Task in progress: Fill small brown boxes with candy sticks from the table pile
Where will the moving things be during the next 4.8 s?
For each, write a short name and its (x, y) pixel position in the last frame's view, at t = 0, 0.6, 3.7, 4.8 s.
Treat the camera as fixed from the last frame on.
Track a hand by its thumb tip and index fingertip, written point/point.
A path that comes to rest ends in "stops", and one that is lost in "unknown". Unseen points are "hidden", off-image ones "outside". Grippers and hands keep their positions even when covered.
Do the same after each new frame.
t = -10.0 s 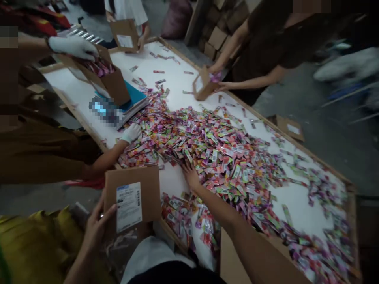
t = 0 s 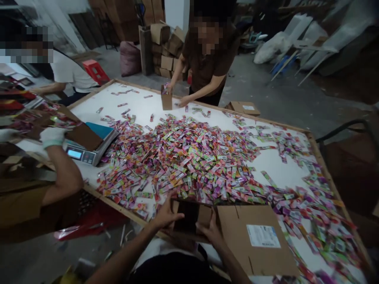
small brown cardboard box with white label: (191, 219) (189, 225) (159, 189) (169, 175)
left hand: (182, 210)/(176, 190) (173, 237)/(178, 214) (150, 194)/(150, 192) (161, 177)/(169, 175)

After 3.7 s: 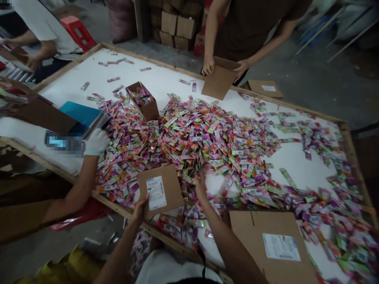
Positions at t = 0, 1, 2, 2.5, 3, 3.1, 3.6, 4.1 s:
small brown cardboard box with white label: (160, 190) (174, 177) (158, 182) (141, 189) (118, 197) (118, 194) stops
handful of colorful candy sticks: hidden (208, 144) (180, 151) hidden hidden hidden hidden hidden
left hand: (150, 194)/(150, 190) (163, 178)/(173, 173) (151, 183)/(159, 180) unknown
right hand: (198, 176)/(199, 172) (200, 149)/(209, 137) (175, 165)/(190, 139) (148, 191)/(152, 166) (142, 188)/(144, 185) (144, 186)/(146, 182) (161, 189)/(176, 176) (195, 170)/(198, 164)

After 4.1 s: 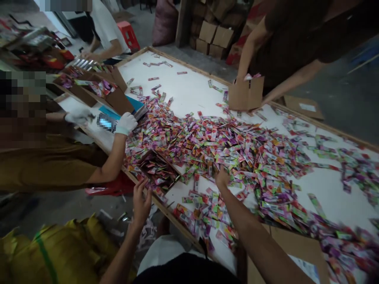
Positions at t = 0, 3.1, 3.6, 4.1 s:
small brown cardboard box with white label: (293, 256) (215, 230) (215, 228) (210, 235)
left hand: (150, 188)/(149, 181) (190, 196)/(197, 185) (204, 213)/(202, 189) (189, 248)/(198, 217)

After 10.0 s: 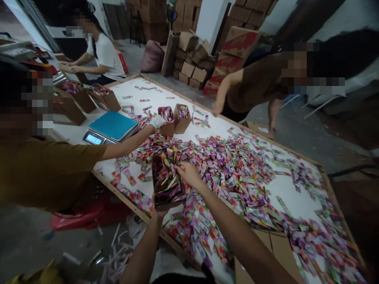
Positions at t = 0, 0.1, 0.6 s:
left hand: (157, 193)/(164, 189) (155, 192)/(162, 189) (149, 191)/(155, 193)
right hand: (179, 164)/(180, 166) (185, 156)/(185, 157) (181, 150)/(185, 145)

